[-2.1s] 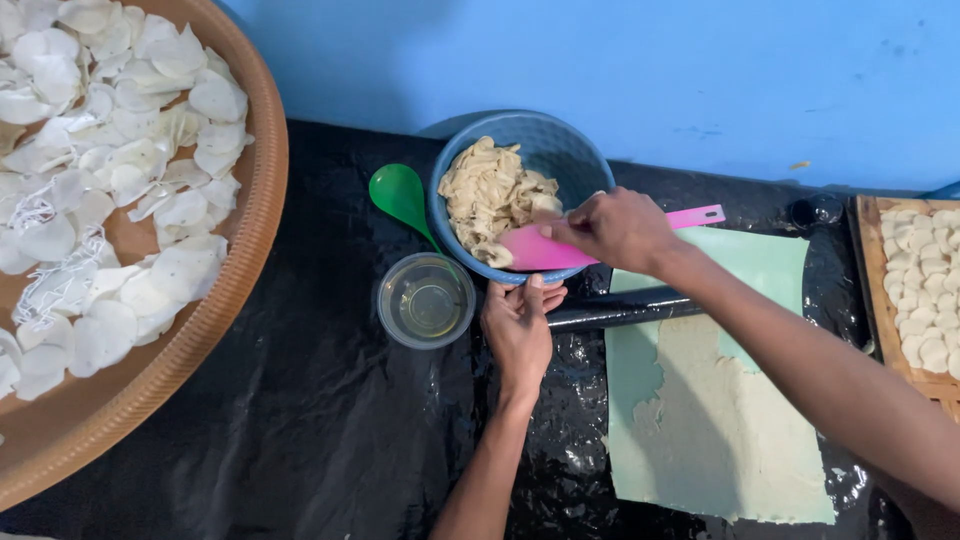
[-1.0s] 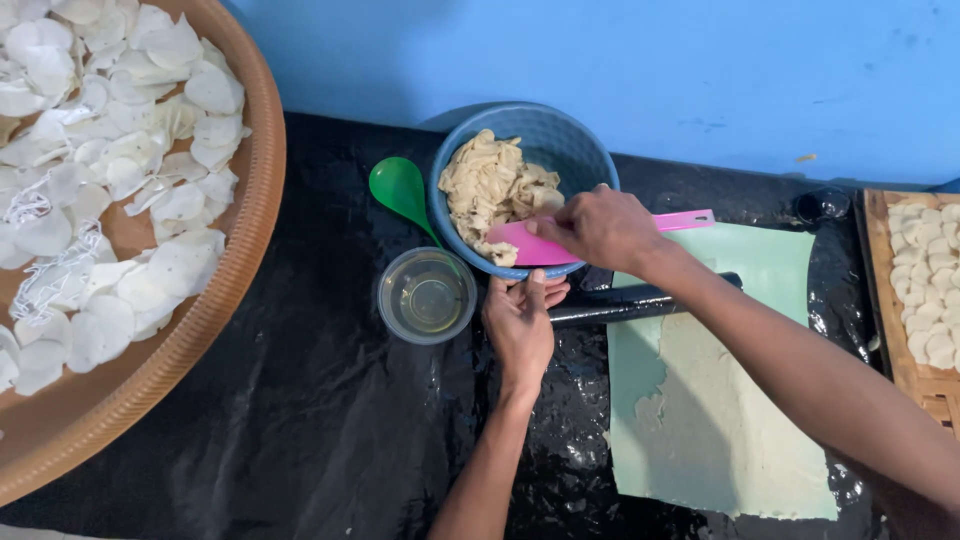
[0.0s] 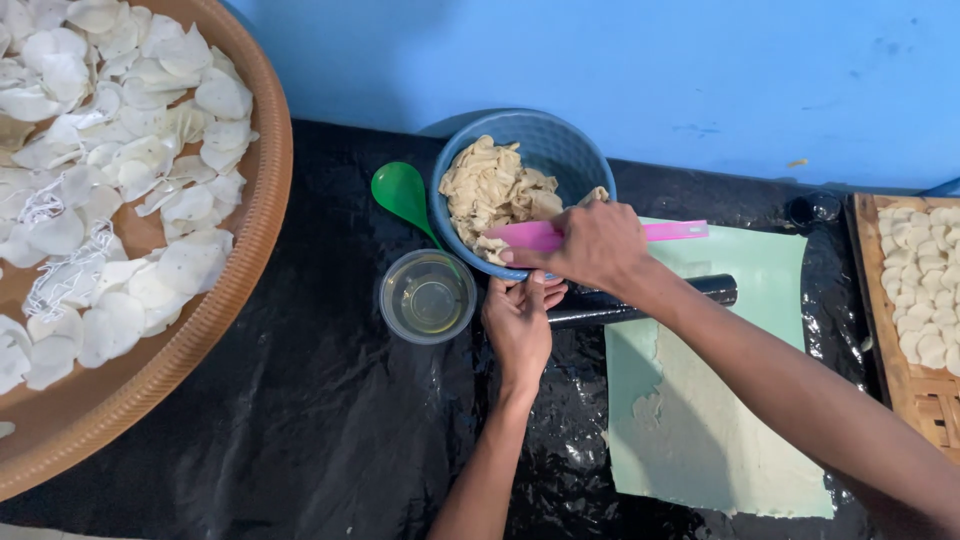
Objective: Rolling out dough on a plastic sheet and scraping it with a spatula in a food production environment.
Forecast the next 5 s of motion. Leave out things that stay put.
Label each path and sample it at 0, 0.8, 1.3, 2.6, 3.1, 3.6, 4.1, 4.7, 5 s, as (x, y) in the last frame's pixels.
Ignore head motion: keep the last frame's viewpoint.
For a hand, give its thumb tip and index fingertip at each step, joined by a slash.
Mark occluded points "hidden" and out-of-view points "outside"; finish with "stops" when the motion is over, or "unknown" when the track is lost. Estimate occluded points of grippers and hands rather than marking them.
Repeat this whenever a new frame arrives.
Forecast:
pink spatula: (578, 235) (714, 343) (670, 400) (687, 375) (827, 327) (784, 347) stops
black rolling pin: (612, 307) (603, 296) (598, 274) (605, 273) (655, 348) (646, 361) (638, 350) (646, 348) (648, 358)
small lump of dough: (494, 249) (678, 313) (655, 391) (669, 362) stops
left hand: (539, 272)/(536, 267) (595, 321)/(575, 297) (577, 304)/(561, 269) (576, 304)/(554, 272) (611, 373)/(601, 329) (614, 394)/(614, 354) (615, 369)/(586, 316) (614, 369)/(599, 323) (614, 385)/(615, 336)
right hand: (509, 268)/(566, 241) (688, 341)/(713, 349) (659, 401)/(686, 400) (680, 397)/(700, 375) (813, 337)/(889, 327) (667, 378)/(678, 327) (651, 351)/(659, 299) (666, 310)/(686, 261) (688, 348)/(702, 300)

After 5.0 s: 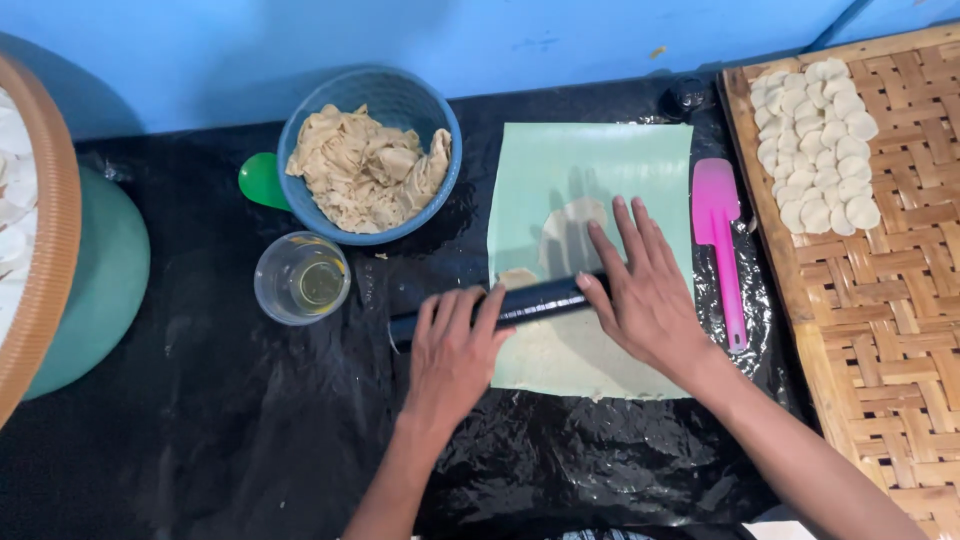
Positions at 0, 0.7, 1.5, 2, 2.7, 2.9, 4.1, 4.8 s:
black rolling pin: (523, 305) (538, 334) (538, 318) (538, 308) (550, 382) (543, 390) (536, 324) (531, 331)
green plastic sheet with flattened dough: (593, 262) (593, 262) (593, 262) (593, 262) (594, 297) (590, 303) stops
left hand: (511, 333)/(499, 284) (511, 387)/(505, 341) (522, 311)/(482, 263) (520, 286)/(484, 236) (539, 409)/(518, 370) (531, 424)/(515, 373) (514, 313)/(464, 267) (491, 366)/(485, 325)
right hand: (582, 278)/(596, 222) (597, 361)/(610, 297) (572, 296)/(586, 236) (566, 267)/(575, 210) (526, 227)/(528, 160) (524, 269)/(523, 192) (541, 286)/(545, 226) (562, 331)/(560, 287)

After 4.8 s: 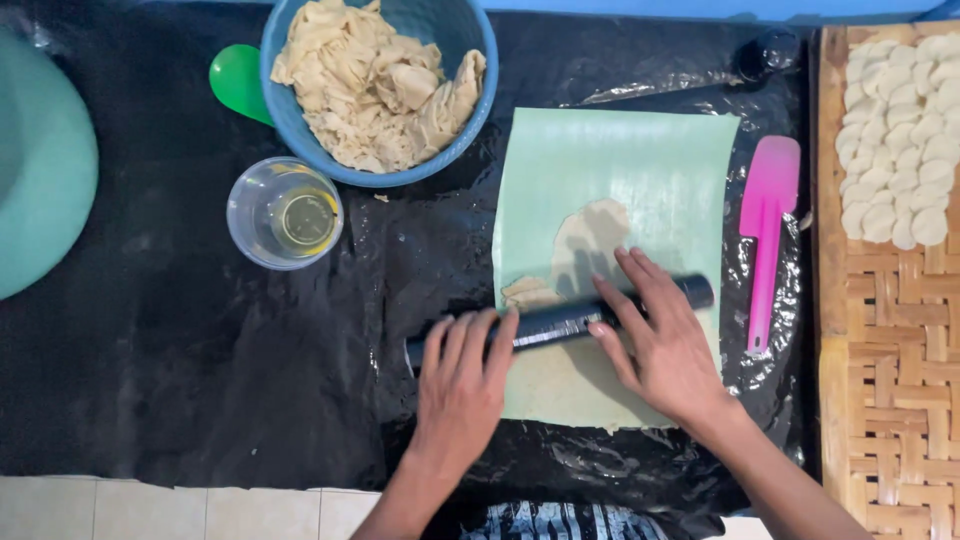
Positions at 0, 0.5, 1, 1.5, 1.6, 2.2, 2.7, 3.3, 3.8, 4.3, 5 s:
black rolling pin: (559, 324) (559, 295) (562, 275) (563, 308) (576, 318) (566, 291) (562, 253) (572, 320) (577, 243) (574, 229) (590, 320)
left hand: (509, 356)/(510, 313) (529, 317)/(492, 256) (514, 238)/(469, 190) (520, 354)/(504, 301) (522, 368)/(512, 316) (525, 287)/(493, 229) (523, 263)/(498, 227) (527, 355)/(512, 299) (538, 192)/(498, 134) (533, 265)/(518, 212) (561, 334)/(517, 272)
right hand: (594, 328)/(599, 277) (587, 293)/(591, 233) (555, 194)/(576, 120) (578, 223)/(585, 174) (592, 284)/(599, 237) (577, 273)/(590, 210) (583, 143)/(609, 87) (607, 325)/(616, 272) (609, 167)/(637, 103) (644, 118)/(653, 83) (607, 293)/(617, 227)

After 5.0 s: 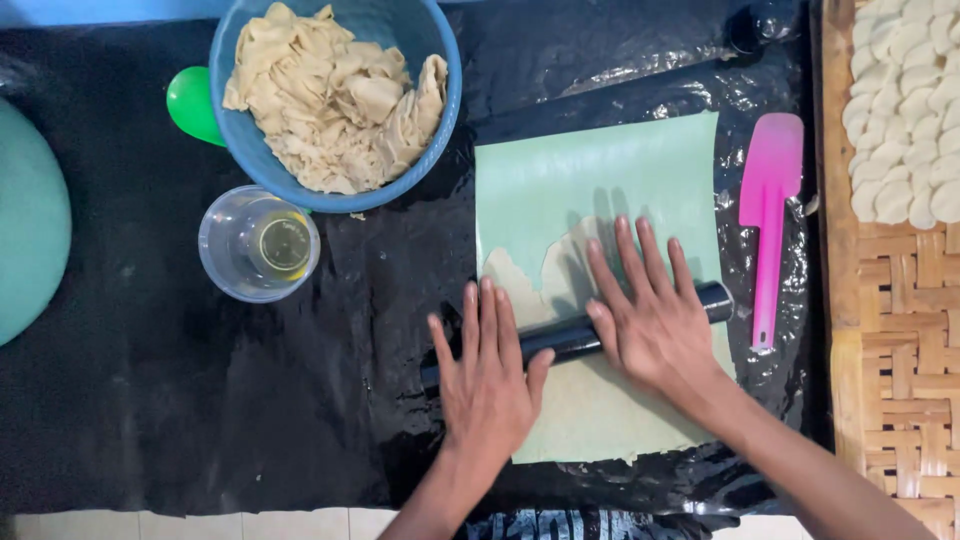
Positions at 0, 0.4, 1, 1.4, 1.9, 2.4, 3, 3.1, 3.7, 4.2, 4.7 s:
black rolling pin: (576, 337) (576, 338) (566, 292) (562, 324) (577, 325) (579, 268) (575, 287) (576, 274) (577, 213) (582, 297) (607, 358)
left hand: (547, 353)/(498, 293) (551, 355)/(504, 295) (533, 248)/(477, 188) (543, 359)/(516, 304) (524, 362)/(512, 319) (538, 251)/(504, 186) (538, 328)/(506, 268) (543, 298)/(503, 234) (535, 181)/(492, 123) (537, 345)/(529, 293) (553, 392)/(549, 343)
right hand: (592, 308)/(597, 239) (588, 317)/(597, 248) (576, 201)/(592, 133) (592, 268)/(606, 205) (586, 343)/(595, 287) (570, 238)/(573, 172) (569, 274)/(587, 208) (568, 244)/(577, 179) (558, 125)/(580, 75) (562, 199)/(569, 146) (613, 365)/(617, 314)

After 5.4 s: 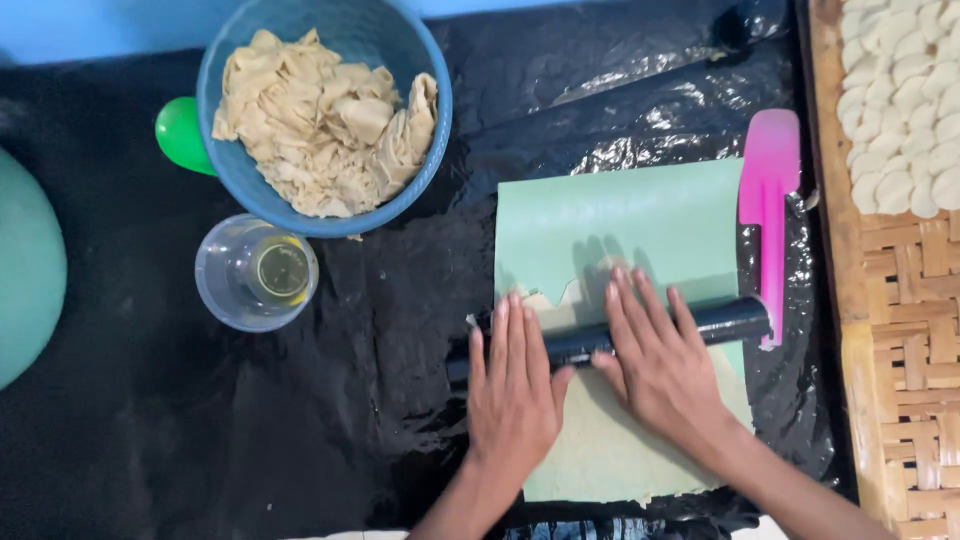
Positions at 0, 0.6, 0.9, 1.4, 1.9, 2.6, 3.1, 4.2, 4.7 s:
black rolling pin: (607, 343) (599, 271) (608, 315) (599, 305) (600, 324) (594, 328) (598, 288) (594, 282) (596, 333)
left hand: (567, 367)/(525, 310) (558, 217)/(505, 149) (574, 289)/(548, 232) (539, 356)/(533, 298) (550, 344)/(514, 284) (548, 398)/(514, 337) (554, 306)/(517, 244) (537, 309)/(521, 258) (534, 353)/(502, 288)
right hand: (593, 360)/(613, 289) (578, 200)/(581, 145) (577, 241)/(571, 197) (605, 279)/(600, 236) (582, 307)/(586, 239) (580, 322)/(600, 249) (583, 286)/(600, 217) (562, 230)/(569, 169) (574, 334)/(602, 266)

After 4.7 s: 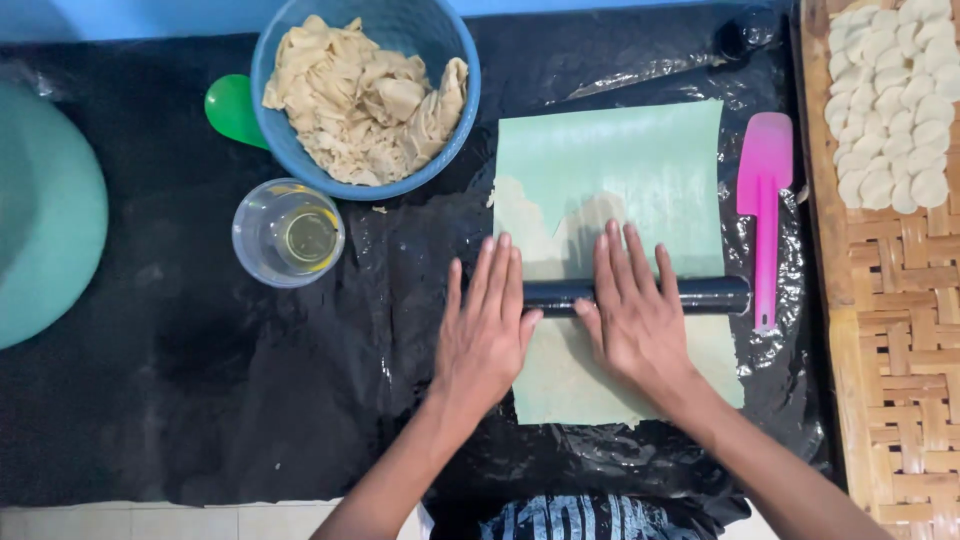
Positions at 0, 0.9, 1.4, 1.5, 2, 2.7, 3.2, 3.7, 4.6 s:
pink spatula: (766, 210) (766, 210) (766, 210) (757, 221) (757, 206) (535, 329) (548, 322) (540, 304) (568, 286)
black rolling pin: (600, 297) (584, 374) (374, 328) (365, 326) (387, 303) (399, 291) (393, 290) stops
left hand: (540, 315)/(512, 249) (518, 428)/(496, 386) (398, 415)/(395, 388) (398, 412)/(395, 390) (414, 405)/(389, 379) (420, 393)/(398, 371) (416, 391)/(396, 371) stops
right hand: (579, 300)/(608, 235) (644, 450)/(648, 387) (731, 373)/(771, 312) (759, 298)/(804, 265) (739, 286)/(768, 275) (542, 386)/(540, 312) (553, 384)/(551, 313) (539, 364)/(537, 298) (575, 348)/(562, 284)

